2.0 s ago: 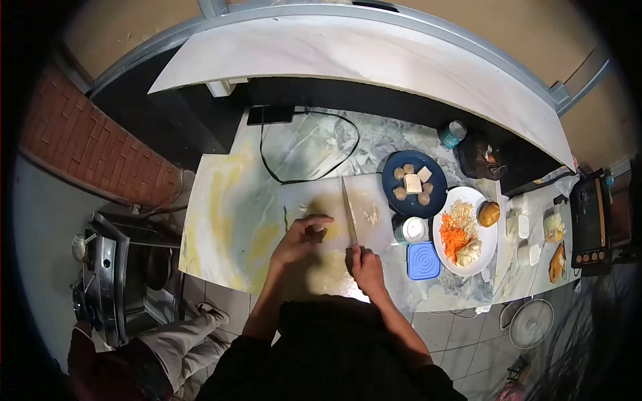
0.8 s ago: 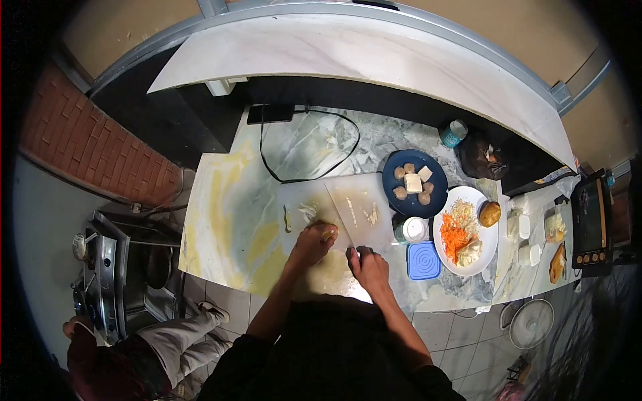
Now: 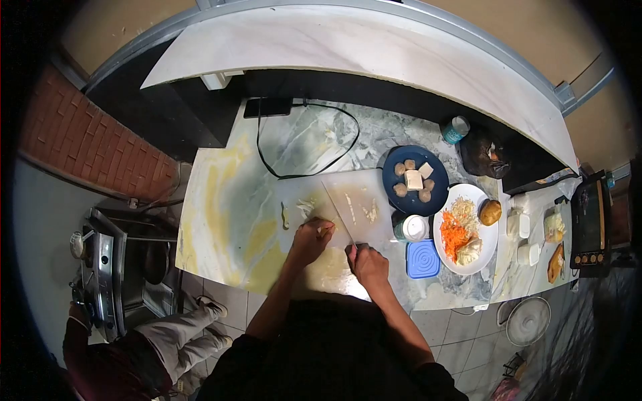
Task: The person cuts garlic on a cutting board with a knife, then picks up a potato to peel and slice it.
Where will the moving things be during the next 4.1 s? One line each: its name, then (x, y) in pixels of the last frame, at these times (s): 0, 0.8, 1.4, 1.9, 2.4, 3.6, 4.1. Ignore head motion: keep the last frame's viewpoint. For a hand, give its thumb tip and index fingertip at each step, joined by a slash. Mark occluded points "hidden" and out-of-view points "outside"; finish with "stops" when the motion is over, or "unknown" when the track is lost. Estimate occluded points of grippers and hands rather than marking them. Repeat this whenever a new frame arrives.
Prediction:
kitchen knife with black handle: (342, 223) (348, 226) (347, 225) (352, 232) (351, 219) (339, 222) (338, 223)
right hand: (352, 247)/(361, 254) (358, 251)/(364, 253) (357, 250)/(363, 253) (362, 258)/(369, 261) (357, 250)/(362, 244) (349, 258)/(347, 228) (348, 260)/(346, 229)

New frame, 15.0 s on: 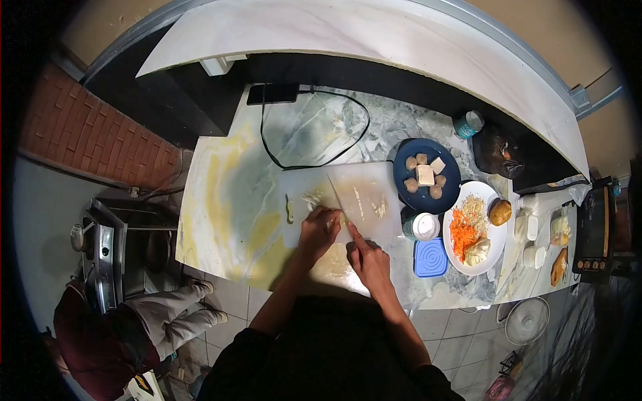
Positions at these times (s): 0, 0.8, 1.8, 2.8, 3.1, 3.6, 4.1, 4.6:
kitchen knife with black handle: (345, 217) (356, 228) (352, 226) (354, 222) (354, 221) (346, 223) stops
right hand: (356, 250)/(352, 223) (367, 263)/(362, 234) (366, 261)/(361, 234) unknown

